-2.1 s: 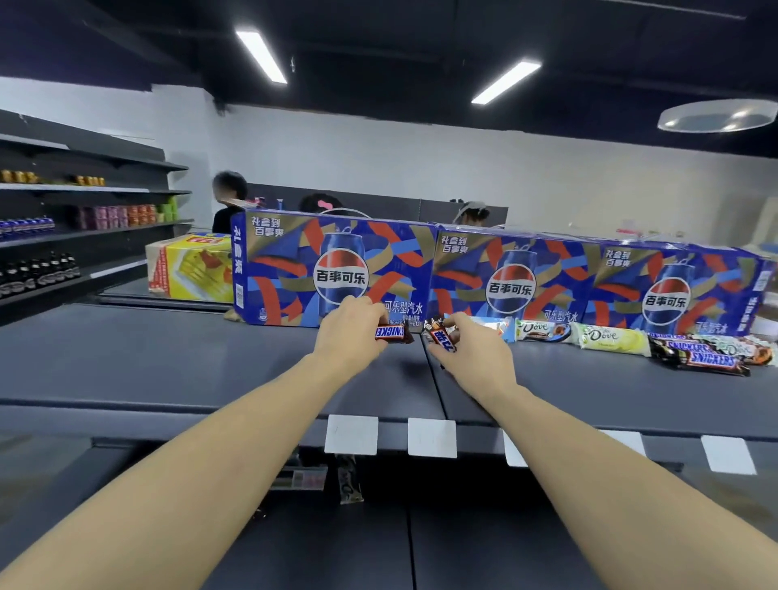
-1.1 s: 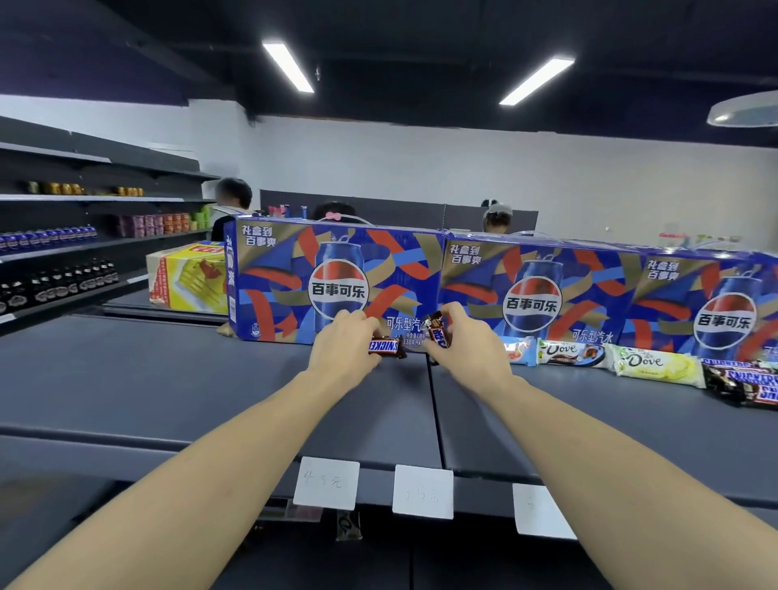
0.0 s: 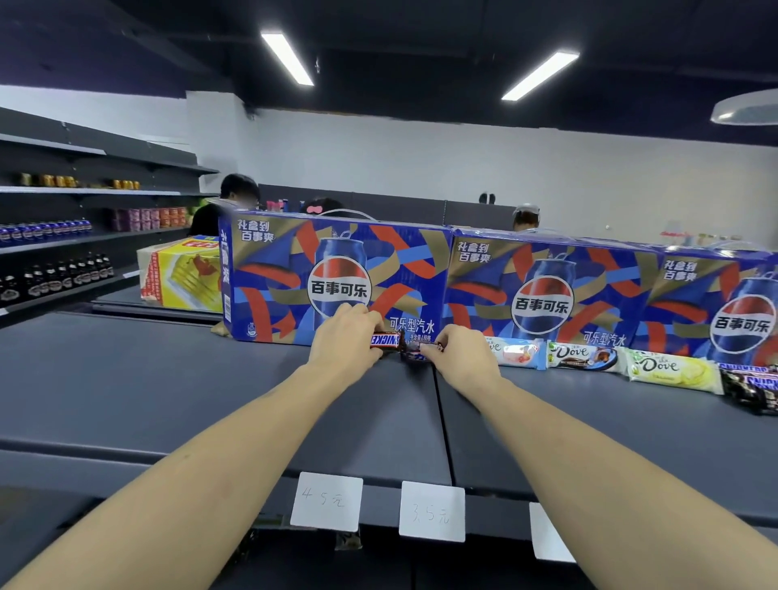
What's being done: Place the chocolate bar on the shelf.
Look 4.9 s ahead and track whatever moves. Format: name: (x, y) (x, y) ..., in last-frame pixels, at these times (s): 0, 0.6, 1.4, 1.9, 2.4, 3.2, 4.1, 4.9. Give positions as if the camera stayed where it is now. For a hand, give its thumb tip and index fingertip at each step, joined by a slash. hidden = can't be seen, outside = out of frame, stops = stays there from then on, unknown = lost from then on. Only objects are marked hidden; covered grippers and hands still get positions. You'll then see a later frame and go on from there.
small brown Snickers bar: (382, 341) (382, 345) (384, 345) (395, 345) (395, 348) (406, 355) (419, 356) (419, 358)
left hand: (383, 345)/(382, 324) (382, 347)/(382, 330) (383, 351)/(379, 335) (386, 330)/(395, 328) (396, 344)/(392, 335) (415, 368)/(407, 346) (425, 353)/(412, 339) (404, 335)/(399, 336)
right hand: (423, 345)/(440, 350) (432, 336)/(437, 338) (432, 337)/(429, 338) (431, 352)/(427, 337) (430, 354)/(428, 336) (436, 352)/(427, 335) (453, 324)/(449, 324) (461, 340)/(464, 340)

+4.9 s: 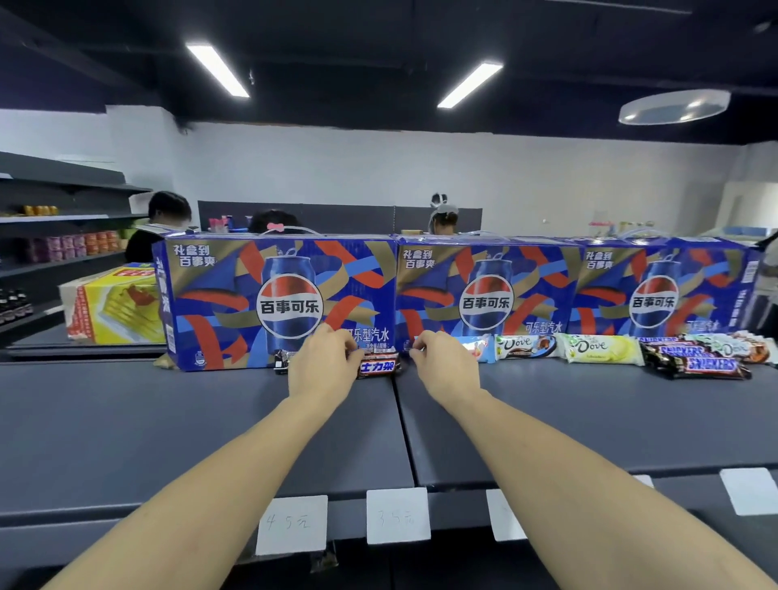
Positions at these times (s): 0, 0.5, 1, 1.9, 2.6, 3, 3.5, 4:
left hand: (359, 346)/(355, 347) (417, 376)/(417, 378) (527, 481)/(536, 497) outside outside outside outside outside
right hand: (416, 344)/(418, 344) (476, 377)/(479, 381) (626, 488)/(622, 493) outside outside outside/(182, 562) outside/(182, 586) outside

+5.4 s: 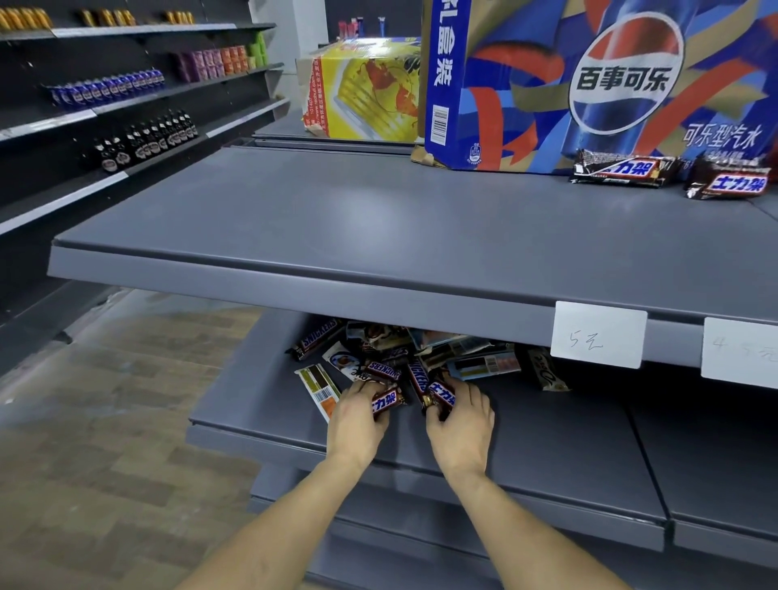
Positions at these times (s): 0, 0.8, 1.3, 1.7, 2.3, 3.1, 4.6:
small brown Snickers bar: (385, 400) (388, 403) (385, 402) (405, 408) (553, 509) outside (725, 181)
small brown Snickers bar: (441, 394) (430, 399) (426, 409) (469, 416) (668, 565) outside (759, 186)
left hand: (385, 410)/(385, 383) (381, 410)/(389, 384) (378, 409)/(386, 377) (395, 416)/(403, 387) (554, 531)/(564, 485) outside (746, 185)/(750, 142)
right hand: (435, 409)/(446, 385) (433, 413)/(433, 385) (429, 424)/(429, 397) (467, 429)/(479, 401) (670, 580)/(666, 523) outside outside/(748, 169)

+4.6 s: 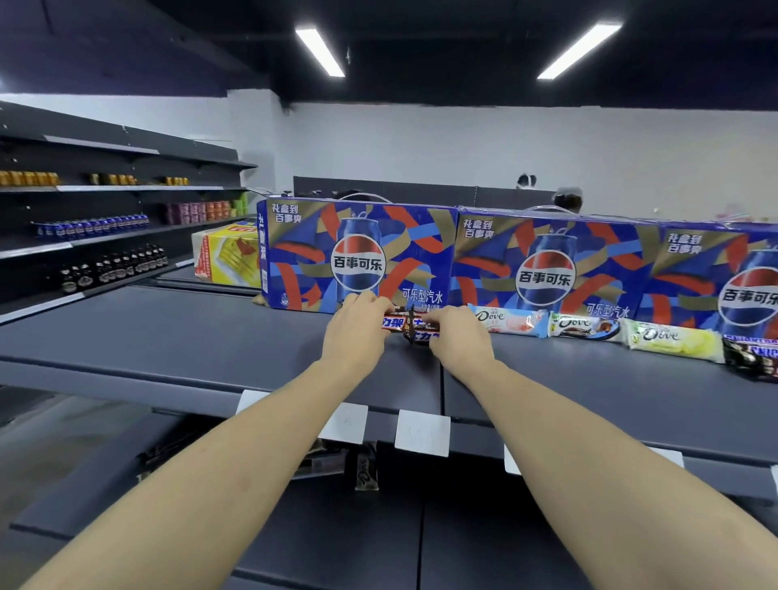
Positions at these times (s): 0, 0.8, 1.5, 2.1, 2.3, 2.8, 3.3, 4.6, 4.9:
small brown Snickers bar: (393, 322) (424, 330) (429, 334) stops
small brown Snickers bar: (424, 326) (453, 319) (448, 321) hidden hidden hidden hidden hidden hidden
white and orange Dove bar: (175, 489) (175, 489) (175, 489) (175, 489) (175, 489) (175, 489) (175, 489) (198, 471) (185, 487)
long brown Snickers bar: (257, 478) (257, 478) (257, 478) (257, 478) (257, 478) hidden hidden (273, 507) (263, 511)
left hand: (388, 326)/(390, 302) (424, 334)/(425, 310) (427, 338)/(429, 312) (300, 333)/(288, 325) (214, 357)/(203, 349) outside (98, 532)/(107, 529) (165, 502)/(170, 469) (143, 515)/(149, 484)
right hand: (437, 337)/(422, 316) (464, 328)/(457, 302) (458, 327)/(458, 316) (339, 313)/(353, 311) (264, 328)/(279, 320) (48, 499)/(73, 466) (190, 520)/(205, 497) (254, 527)/(273, 503) (254, 533)/(263, 505)

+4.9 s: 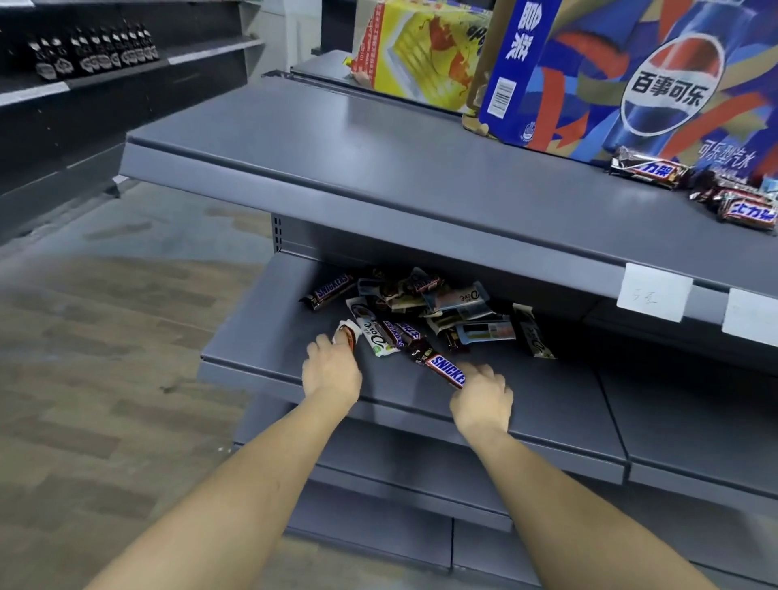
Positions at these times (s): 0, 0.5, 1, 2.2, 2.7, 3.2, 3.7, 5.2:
white and orange Dove bar: (345, 335) (339, 349) (362, 360) (422, 368) (428, 368) (454, 385) (657, 448) outside
long brown Snickers bar: (446, 367) (448, 377) (431, 383) (516, 389) (525, 384) (536, 410) (755, 487) outside
left hand: (344, 364)/(336, 333) (330, 369)/(333, 332) (350, 378)/(355, 340) (409, 377)/(410, 346) (418, 377)/(418, 344) (441, 394)/(446, 363) (649, 456)/(658, 426) outside
right hand: (463, 390)/(460, 365) (434, 381)/(441, 361) (446, 394)/(431, 359) (512, 385)/(509, 382) (523, 395)/(528, 369) (528, 416)/(536, 397) (763, 500)/(767, 478) outside

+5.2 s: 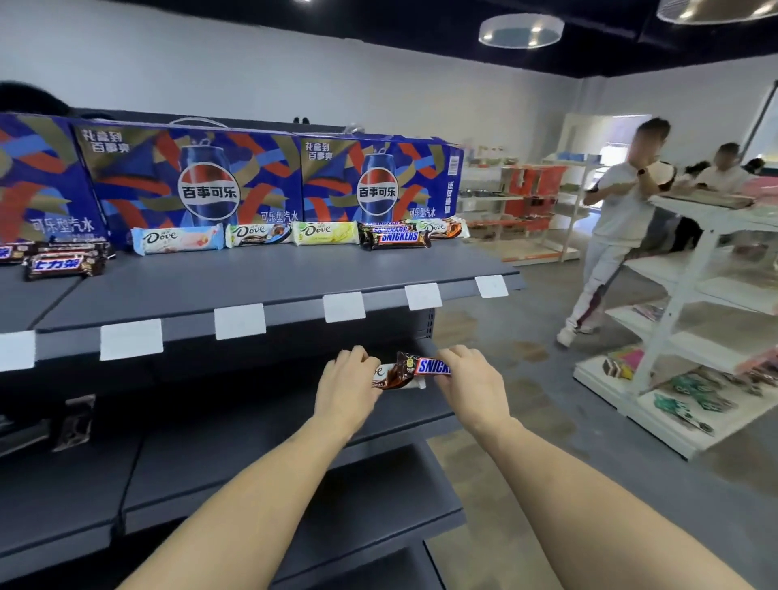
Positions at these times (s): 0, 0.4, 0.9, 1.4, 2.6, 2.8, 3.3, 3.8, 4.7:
white and orange Dove bar: (391, 377) (425, 360) (389, 260) (360, 226) (446, 229) (474, 228) (474, 226) (458, 225) (472, 225)
long brown Snickers bar: (433, 366) (446, 333) (436, 253) (409, 249) (400, 244) stops
left hand: (383, 383)/(380, 360) (410, 367)/(399, 340) (364, 270)/(357, 250) (343, 237)/(334, 216) (426, 240)/(419, 220) (457, 235)/(453, 219) (450, 231)/(452, 225) (436, 228)/(435, 222) (405, 234)/(392, 229)
right hand: (438, 374)/(437, 358) (458, 350)/(452, 327) (450, 269)/(443, 243) (417, 251)/(406, 239) (471, 236)/(472, 219) (493, 237)/(490, 222) (502, 235)/(492, 223) (475, 230)/(470, 223) (423, 231)/(423, 229)

